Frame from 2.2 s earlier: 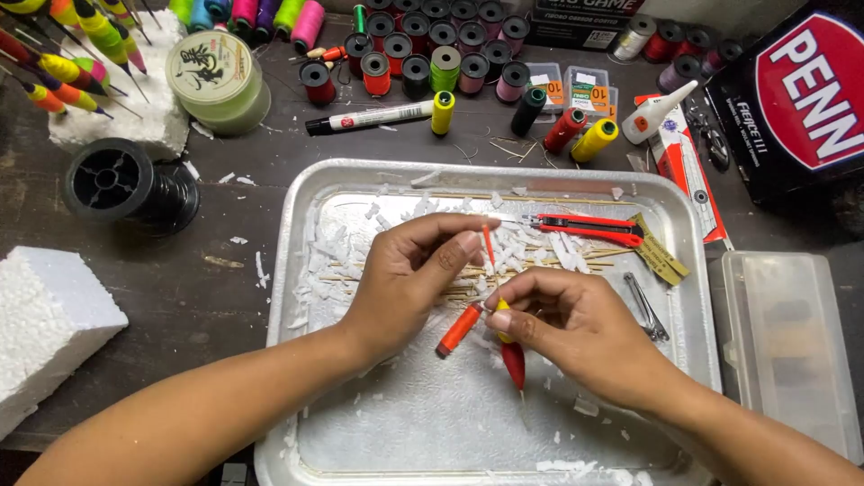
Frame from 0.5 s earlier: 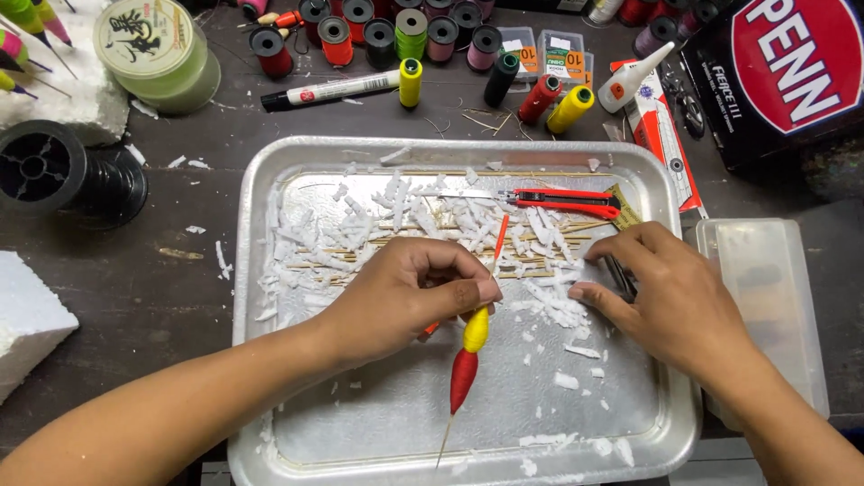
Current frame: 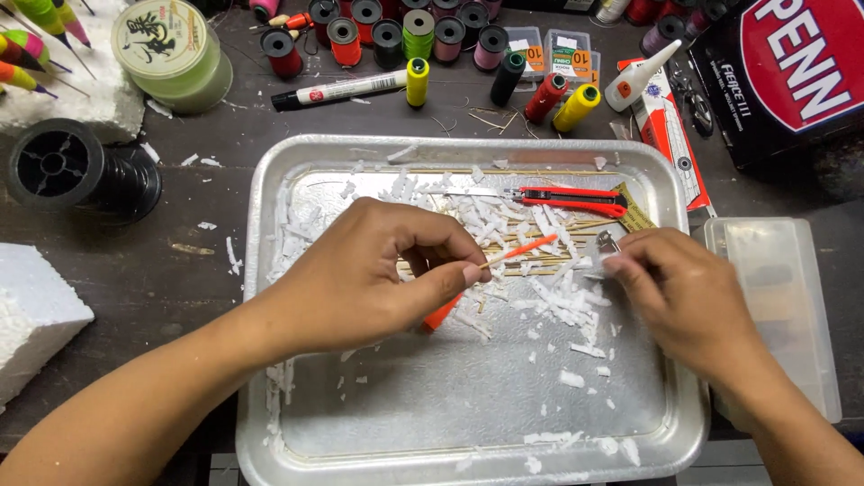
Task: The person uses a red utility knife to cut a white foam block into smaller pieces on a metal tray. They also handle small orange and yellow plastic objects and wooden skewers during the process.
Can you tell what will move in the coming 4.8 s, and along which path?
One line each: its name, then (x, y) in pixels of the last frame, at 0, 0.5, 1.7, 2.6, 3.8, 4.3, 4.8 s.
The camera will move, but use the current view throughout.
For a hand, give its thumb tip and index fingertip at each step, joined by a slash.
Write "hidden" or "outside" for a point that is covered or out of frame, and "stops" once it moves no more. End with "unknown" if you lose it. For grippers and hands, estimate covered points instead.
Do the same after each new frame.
red and yellow fishing float with orange tip: (452, 277) (465, 267) (386, 230) (409, 227) (419, 234) stops
metal nail clipper: (610, 248) (616, 281) (656, 272) (548, 302) (532, 310) (537, 327) (540, 338)
left hand: (478, 269)/(481, 288) (464, 255)/(450, 263) (463, 262)/(446, 279) (466, 296)/(454, 301) (466, 305)/(461, 309) (467, 306)/(461, 310) (468, 312)/(460, 313)
right hand: (612, 261)/(618, 264) (642, 259)/(624, 285) (620, 283)/(644, 240) (569, 320)/(556, 257) (553, 344)/(552, 274) (546, 368)/(568, 290) (542, 380)/(578, 308)

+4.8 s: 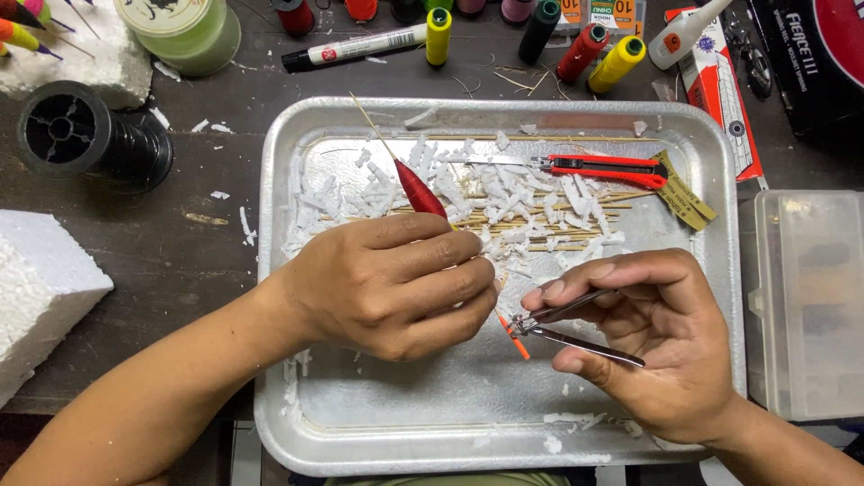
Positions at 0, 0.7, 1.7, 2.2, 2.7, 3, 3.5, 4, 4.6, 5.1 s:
red and yellow fishing float with orange tip: (433, 209) (430, 212) (419, 211) (410, 261) (438, 268) (454, 277) (429, 286) (446, 272) (458, 185) (538, 111)
metal nail clipper: (564, 320) (562, 323) (642, 243) (647, 292) (619, 295) stops
left hand: (487, 292)/(478, 292) (489, 287)/(477, 297) (494, 280)/(471, 293) (473, 250)/(474, 246) (479, 257)/(476, 262) (488, 270)/(484, 272) (490, 276)/(483, 284) (468, 213)/(479, 206) (382, 126)/(416, 106) (410, 154)/(417, 144)
right hand: (564, 364)/(608, 289) (559, 363)/(608, 293) (614, 282)/(677, 200) (618, 328)/(641, 248) (650, 249)/(657, 258) (571, 259)/(567, 227) (511, 259)/(515, 251) (545, 206)/(529, 170) (471, 267)/(471, 275) (522, 215)/(525, 211)

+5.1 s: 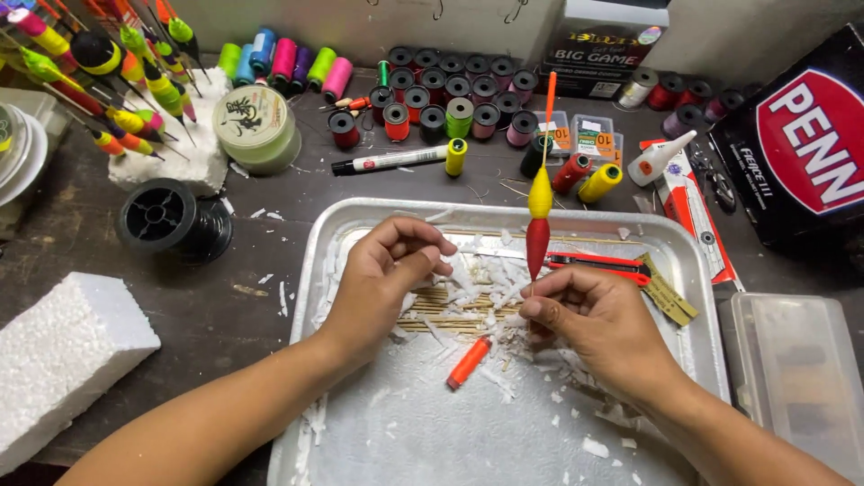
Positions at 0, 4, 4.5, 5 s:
left hand: (434, 251)/(440, 243) (451, 310)/(471, 308) (456, 308)/(474, 305) (448, 309)/(471, 302)

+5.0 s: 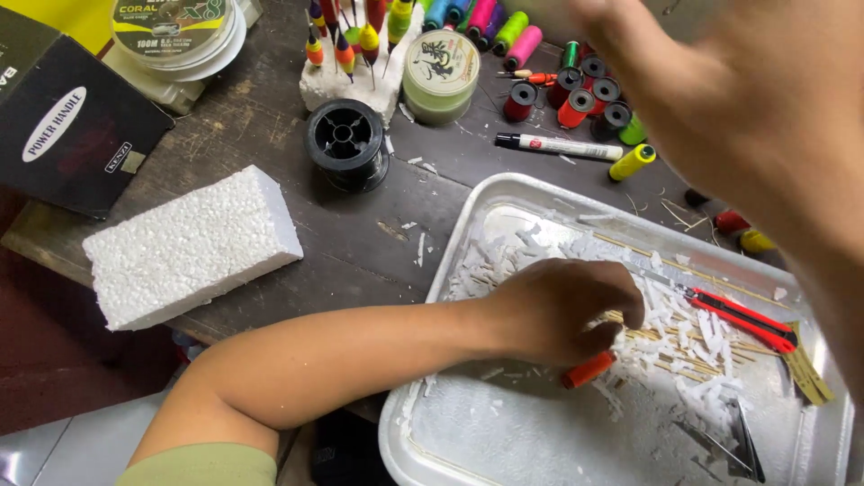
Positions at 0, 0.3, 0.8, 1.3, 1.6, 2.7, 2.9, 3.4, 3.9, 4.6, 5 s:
slim orange thread spool: (589, 369) (589, 369) (589, 369) (597, 383) (629, 389) (736, 399) (715, 359) (713, 402) (729, 445) (678, 306) (737, 225)
left hand: (607, 328)/(630, 328) (586, 325)/(594, 351) (568, 282)/(597, 301) (602, 426)/(591, 371) (628, 395)/(608, 381) (702, 381)/(721, 372) (698, 359)/(716, 340) (687, 398)/(685, 387) (697, 432)/(688, 417) (666, 327)/(687, 283) (729, 226)/(732, 226)
right hand: (616, 13)/(725, 112) (783, 261)/(827, 216) (851, 331)/(861, 329) (757, 363)/(762, 360) (718, 379)/(726, 361) (701, 417)/(682, 325) (704, 395)/(666, 414) (680, 423)/(665, 409) (683, 404)/(675, 401) (738, 363)/(752, 368) (822, 346)/(826, 334)

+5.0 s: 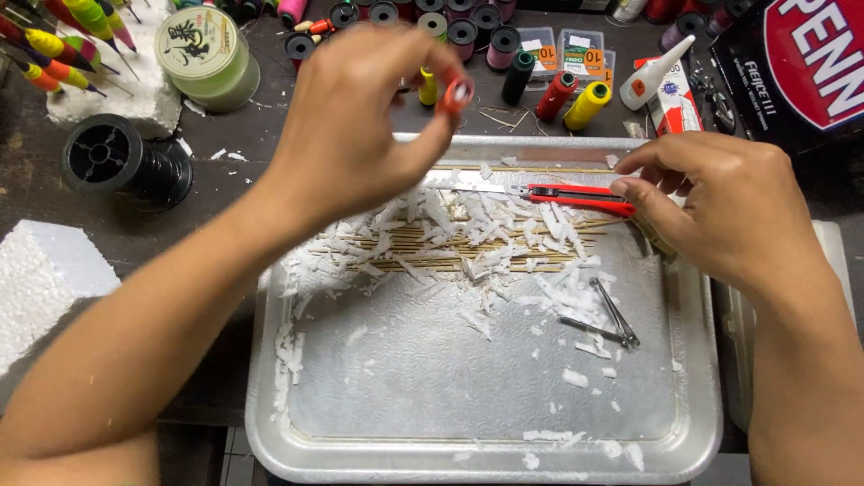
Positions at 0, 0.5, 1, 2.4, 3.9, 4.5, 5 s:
slim orange thread spool: (455, 94) (482, 56) (483, 81) hidden (485, 72) stops
white foam block: (43, 277) (43, 277) (43, 277) (43, 277) (43, 277) (43, 277) (3, 328)
left hand: (449, 98)/(447, 96) (464, 55)/(484, 38) (458, 71)/(488, 55) (488, 57)/(493, 58) (598, 324)/(521, 292) (128, 463)/(138, 453) outside
right hand: (628, 187)/(628, 174) (631, 187)/(628, 174) (624, 193)/(625, 174) (623, 197)/(617, 172) (623, 205)/(624, 187) (608, 214)/(606, 186) (607, 213)/(607, 185)

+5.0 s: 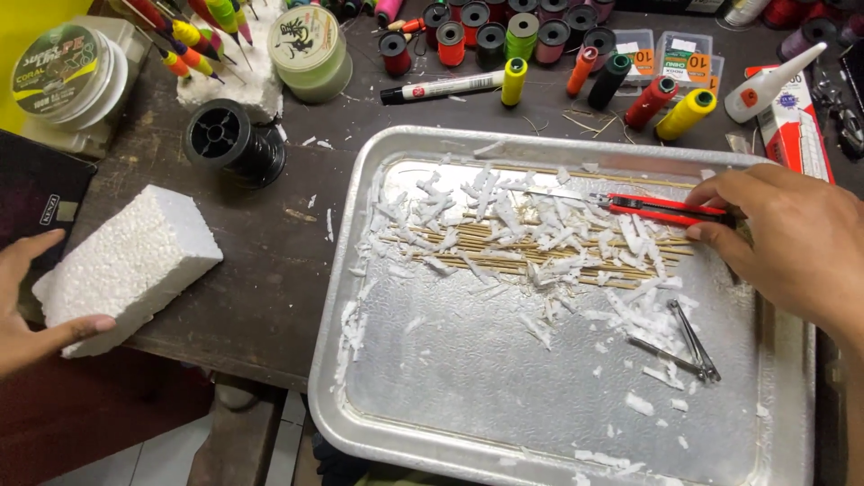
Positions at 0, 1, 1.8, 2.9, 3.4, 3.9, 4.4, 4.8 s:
white foam block: (130, 270) (159, 329) (446, 320) (445, 276) (436, 281) (446, 276) (436, 270) (436, 282)
red utility knife: (664, 209) (688, 193) (712, 172) (728, 161) (725, 164) (740, 152) (756, 143) (752, 145)
left hand: (103, 324)/(59, 232) (106, 448)/(106, 269) (366, 384)/(425, 270) (432, 356)/(403, 220) (399, 327)/(396, 227) (413, 329)/(385, 251) (404, 332)/(378, 253) (397, 326)/(383, 247)
right hand: (695, 228)/(699, 198) (722, 215)/(719, 186) (723, 210)/(715, 160) (725, 207)/(730, 149) (718, 207)/(726, 150) (728, 198)/(747, 135) (734, 185)/(764, 123) (733, 188)/(756, 126)

